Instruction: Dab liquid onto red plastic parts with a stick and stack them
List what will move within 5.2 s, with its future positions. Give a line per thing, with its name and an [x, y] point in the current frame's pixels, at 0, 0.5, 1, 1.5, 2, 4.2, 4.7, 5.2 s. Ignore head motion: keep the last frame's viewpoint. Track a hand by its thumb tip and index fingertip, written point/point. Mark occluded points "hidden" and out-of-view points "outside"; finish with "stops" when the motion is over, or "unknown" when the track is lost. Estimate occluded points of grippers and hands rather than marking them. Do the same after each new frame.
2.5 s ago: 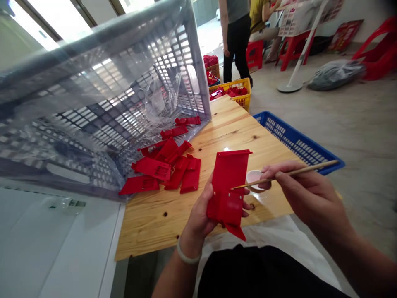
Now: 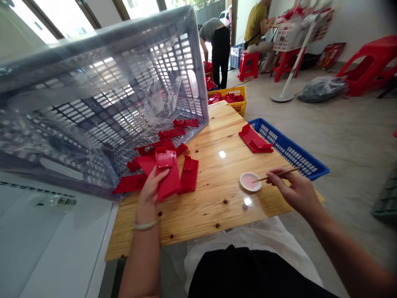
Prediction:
thin wooden stick: [275, 175] [282, 175] [264, 179] [266, 181] [266, 182] [274, 175] [283, 178] [268, 179]
red plastic part: [167, 174] [215, 191] [219, 195] [220, 195] [220, 194] hidden hidden hidden
red plastic part: [189, 175] [189, 175] [189, 175] [189, 175] [189, 175] [199, 180] [222, 191] [224, 189]
left hand: [172, 170]/[171, 162] [202, 175]/[225, 178] [204, 179]/[229, 183] [206, 177]/[233, 183] [206, 177]/[229, 181] [195, 171]/[204, 168] [210, 179]/[235, 182] [210, 179]/[234, 183]
right hand: [269, 174]/[269, 177] [274, 171]/[268, 171] [251, 177]/[247, 176] [251, 179]/[247, 177] [253, 180]/[248, 178] [267, 174]/[267, 176] [269, 174]/[263, 174] [255, 177]/[251, 177]

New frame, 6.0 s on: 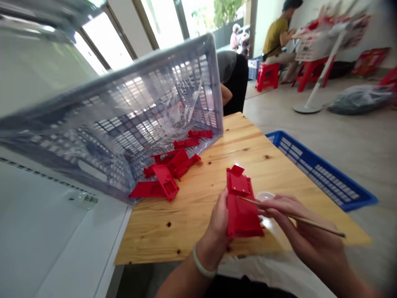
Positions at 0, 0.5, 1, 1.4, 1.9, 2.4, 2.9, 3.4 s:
thin wooden stick: [290, 216] [305, 208] [316, 202] [300, 202] stops
red plastic part: [242, 203] [255, 175] [264, 154] stops
red plastic part: [188, 166] [188, 166] [194, 164] [212, 185] [222, 195] [238, 205] stops

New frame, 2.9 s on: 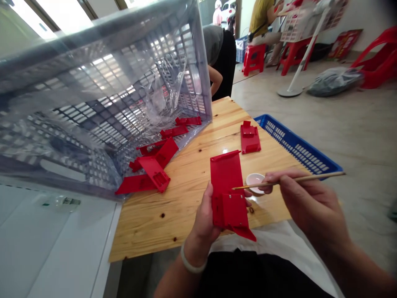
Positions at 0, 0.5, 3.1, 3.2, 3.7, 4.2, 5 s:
thin wooden stick: [288, 180] [289, 183] [283, 173] [287, 171] [297, 174] [292, 172] [280, 168]
red plastic part: [230, 195] [229, 193] [240, 140] stops
red plastic part: [154, 173] [154, 173] [185, 165] [200, 166] [208, 160] [222, 169] [229, 176]
left hand: [211, 180]/[243, 187] [212, 179]/[245, 187] [187, 169]/[182, 165] [199, 171]/[196, 168] [218, 169]/[205, 160] [205, 164]/[227, 168] [210, 171]/[233, 174]
right hand: [282, 178]/[273, 177] [282, 180]/[272, 181] [273, 177]/[272, 178] [276, 175]/[274, 176] [283, 175]/[283, 177] unknown

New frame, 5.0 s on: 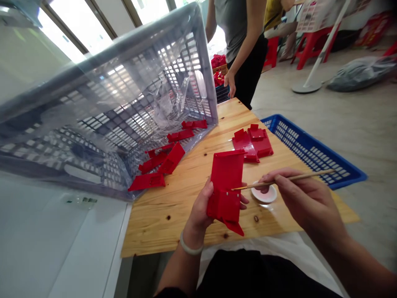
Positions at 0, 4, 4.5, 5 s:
thin wooden stick: [283, 180] hidden hidden [278, 165]
red plastic part: [260, 141] [275, 134] hidden hidden
red plastic part: [244, 145] [259, 140] hidden hidden
red plastic part: [226, 190] [240, 138] hidden hidden
left hand: [212, 180]/[236, 183] [256, 154]/[250, 141] [208, 128]/[205, 123] [194, 160]/[194, 152]
right hand: [275, 177]/[265, 178] [261, 152]/[268, 144] unknown

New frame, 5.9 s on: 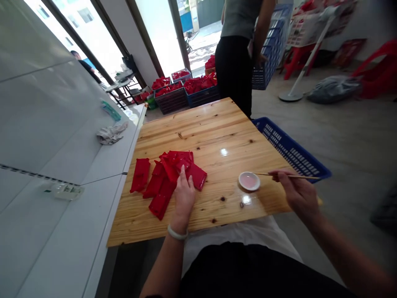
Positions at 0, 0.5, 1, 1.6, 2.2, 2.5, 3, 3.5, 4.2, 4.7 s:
thin wooden stick: [288, 175] [273, 180] [271, 176] [294, 166] [255, 175] [255, 177] [255, 182] [254, 186] hidden hidden
red plastic part: [196, 175] [192, 178] [200, 179] [213, 179] [216, 188] [217, 188] [218, 189] [219, 189] [241, 150] [246, 143]
left hand: [190, 177]/[183, 165] [189, 178]/[172, 170] unknown
right hand: [278, 174]/[270, 174] [268, 178]/[264, 178] [266, 176]/[260, 175] [280, 166]/[279, 164] [241, 176]/[241, 174] [240, 178]/[240, 176] [239, 184]/[236, 180] [237, 186]/[232, 182] unknown

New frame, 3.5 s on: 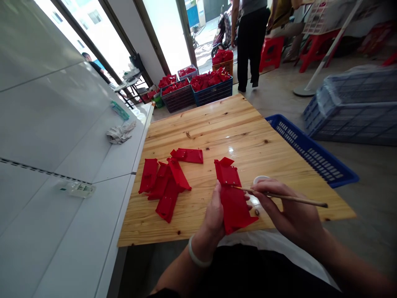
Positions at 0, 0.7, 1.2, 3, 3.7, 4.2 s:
thin wooden stick: [279, 196] hidden hidden [310, 180] [294, 190] [292, 198]
red plastic part: [234, 195] [256, 151] [262, 143] stops
red plastic part: [188, 156] [188, 156] [188, 156] hidden [237, 199] [239, 203]
left hand: [218, 180]/[245, 191] [251, 140]/[249, 134] [204, 159]/[201, 149] unknown

